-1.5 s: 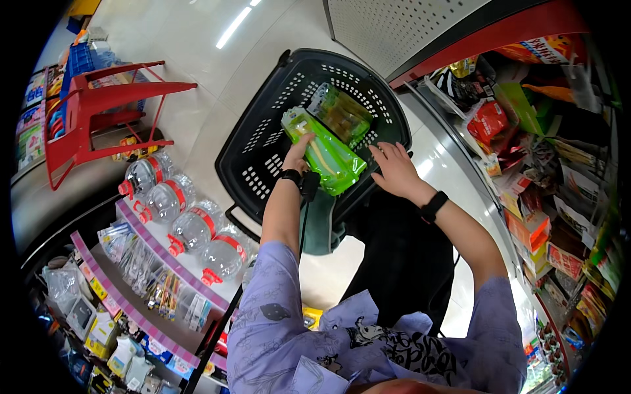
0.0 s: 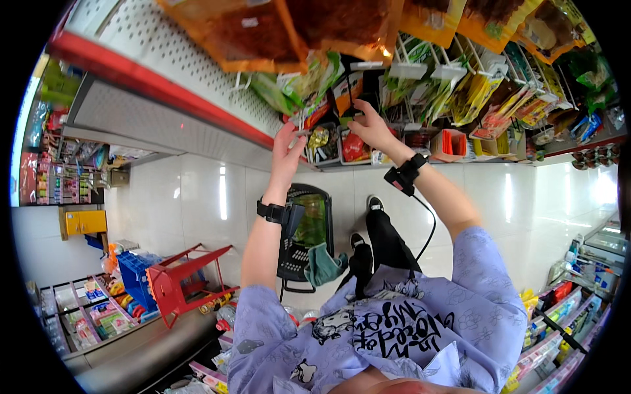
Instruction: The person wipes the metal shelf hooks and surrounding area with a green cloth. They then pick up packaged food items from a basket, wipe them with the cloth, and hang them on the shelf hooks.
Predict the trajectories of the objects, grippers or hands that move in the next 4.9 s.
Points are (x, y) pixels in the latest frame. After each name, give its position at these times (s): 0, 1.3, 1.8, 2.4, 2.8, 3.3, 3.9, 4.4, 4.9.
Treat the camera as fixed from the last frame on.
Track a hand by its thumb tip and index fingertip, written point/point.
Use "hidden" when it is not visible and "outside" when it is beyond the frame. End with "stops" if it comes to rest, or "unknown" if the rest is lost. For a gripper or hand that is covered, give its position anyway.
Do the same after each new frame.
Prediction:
bunch of white and green snack pouches: (320, 75) (318, 80) (323, 106) (320, 126) (331, 164) (302, 189) (298, 205) (303, 222) (297, 240)
bunch of white and green snack pouches: hidden hidden hidden hidden (322, 64) (323, 72) (324, 81) (325, 108) (318, 123)
left hand: (303, 139)/(292, 124) (313, 108)/(286, 95) (292, 107)/(278, 102) (314, 146)/(301, 121) (323, 181)/(323, 160) (292, 211)/(296, 192) (288, 229)/(294, 208) (293, 245)/(300, 221) (288, 261)/(295, 238)
right hand: (348, 124)/(355, 101) (325, 66)/(327, 56) (328, 82)/(336, 71) (332, 96)/(338, 95) (336, 134)/(343, 130) (316, 63)/(323, 42) (321, 60)/(323, 47) (329, 90)/(348, 81) (325, 104)/(351, 98)

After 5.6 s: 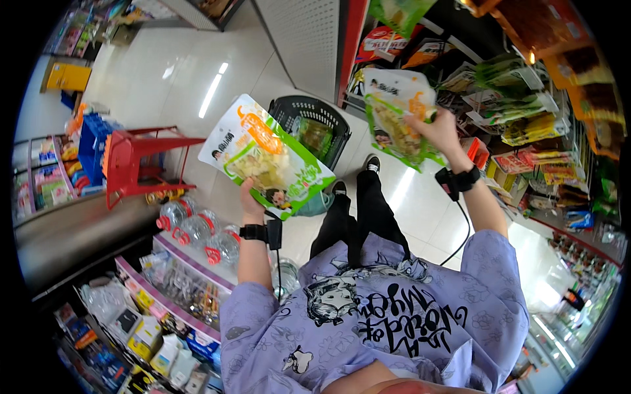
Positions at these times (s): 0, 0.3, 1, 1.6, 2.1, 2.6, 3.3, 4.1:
bunch of white and green snack pouches: (264, 160) (261, 190) (305, 229) (313, 183) (302, 167) (294, 160) stops
bunch of white and green snack pouches: (402, 116) (316, 135) (281, 160) (246, 164) (246, 164) hidden hidden hidden
left hand: (249, 180)/(256, 163) (249, 209)/(253, 195) (294, 241)/(294, 232) (297, 190)/(299, 184) (290, 185)/(286, 192) (315, 163)/(315, 159) (408, 101)/(405, 99) (402, 70)/(392, 58)
right hand: (409, 119)/(418, 112) (331, 137)/(343, 127) (294, 159)/(296, 150) (303, 176)/(302, 173) (297, 159)/(312, 143) (317, 166)/(313, 164) (414, 103)/(408, 98) outside

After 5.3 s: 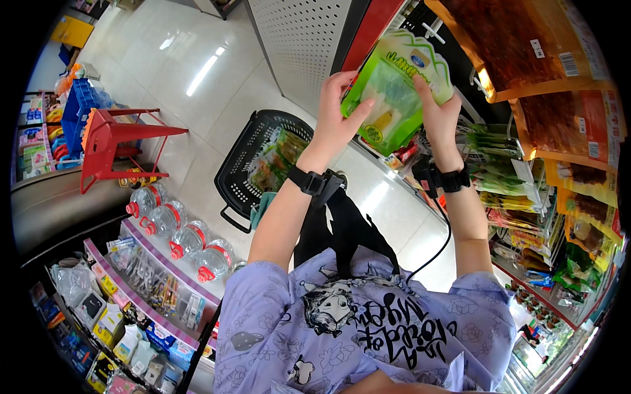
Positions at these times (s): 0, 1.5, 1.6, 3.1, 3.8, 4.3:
bright green snack pouches: (394, 91) (281, 169) (278, 163) (291, 150) stops
green cloth: (261, 210) (261, 210) (261, 210) (265, 206) (264, 207) (319, 212)
left hand: (371, 104)/(356, 73) (278, 177)/(269, 160) (275, 173)/(263, 159) (270, 215)/(256, 208) (269, 225)/(266, 217) (254, 193)/(253, 176)
right hand: (419, 79)/(420, 73) (283, 163)/(283, 161) (282, 162)/(282, 160) (284, 204)/(287, 188) (301, 190)/(300, 187) (385, 187)/(366, 183)

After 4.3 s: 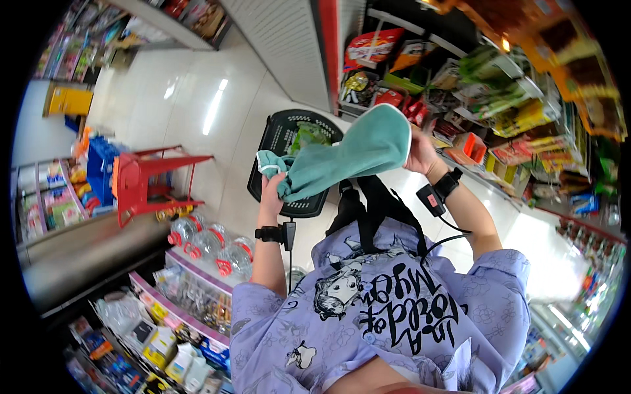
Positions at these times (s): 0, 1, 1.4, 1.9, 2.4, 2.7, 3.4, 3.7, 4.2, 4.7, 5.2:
green cloth: (340, 160) (425, 106) (422, 73) (420, 62) (431, 60) (440, 70) (392, 51) (396, 48) (392, 56) (371, 40) (374, 40)
left hand: (283, 173)/(280, 161) (385, 131)/(381, 98) (416, 76)/(416, 48) (412, 57)/(405, 27) (409, 73)/(405, 44) (415, 86)/(408, 56) (386, 46)/(374, 21) (380, 62)/(370, 37) (376, 81)/(368, 58) (369, 45)/(354, 25) (366, 62)/(354, 43)
right hand: (399, 133)/(380, 135) (457, 79)/(452, 70) (432, 44)/(432, 39) (454, 74)/(453, 69) (461, 44)/(455, 38) (466, 49)/(459, 41) (428, 51)/(422, 47) (420, 10)/(411, 6) (406, 24)/(393, 20) (403, 34)/(396, 30) (387, 3)/(378, 1)

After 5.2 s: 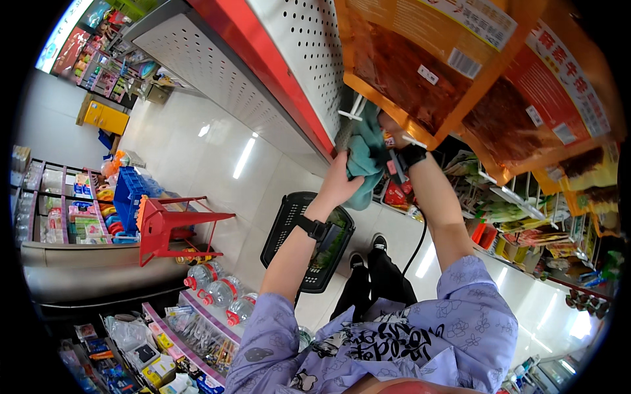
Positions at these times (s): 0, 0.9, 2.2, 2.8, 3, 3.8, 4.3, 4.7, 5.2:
green cloth: (366, 158) (408, 197) (389, 174) (390, 177) (395, 181) (403, 170) (402, 189) (407, 177) (419, 147)
left hand: (360, 177)/(350, 153) (391, 205)/(389, 178) (384, 170)/(377, 143) (383, 184)/(376, 157) (385, 192)/(379, 166) (402, 169)/(396, 144) (396, 195)/(390, 165) (403, 199)/(401, 161) (419, 163)/(411, 129)
right hand: (387, 101)/(379, 97) (452, 155)/(451, 143) (417, 97)/(416, 91) (421, 106)/(421, 96) (426, 113)/(426, 104) (424, 117)/(430, 113) (434, 147)/(450, 139) (444, 129)/(459, 115) (436, 81)/(439, 73)

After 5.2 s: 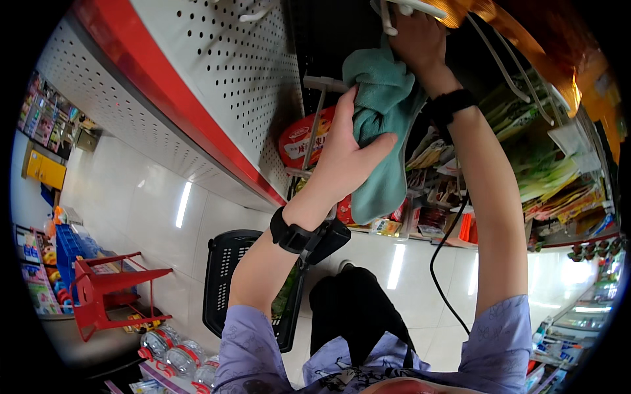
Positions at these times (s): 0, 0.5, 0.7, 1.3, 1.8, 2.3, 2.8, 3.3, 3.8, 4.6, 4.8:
green cloth: (382, 118) (389, 109) (372, 118) (345, 81) (410, 116) (424, 102) (408, 120) (394, 137) (345, 184) (306, 131) (300, 136)
left hand: (390, 139)/(365, 88) (387, 125)/(360, 81) (375, 138)/(348, 91) (349, 112)/(320, 66) (405, 151)/(396, 100) (427, 136)/(414, 81) (421, 130)/(402, 79) (400, 147)/(378, 96) (340, 195)/(316, 142) (301, 134)/(272, 97) (300, 148)/(272, 109)
right hand: (388, 20)/(391, 11) (396, 13)/(397, 4) (364, 26)/(360, 7) outside (433, 56)/(446, 43) (453, 51)/(457, 46) (455, 66)/(457, 60) (430, 89)/(431, 81) (351, 112)/(348, 85) (343, 42)/(340, 31) (338, 43)/(337, 30)

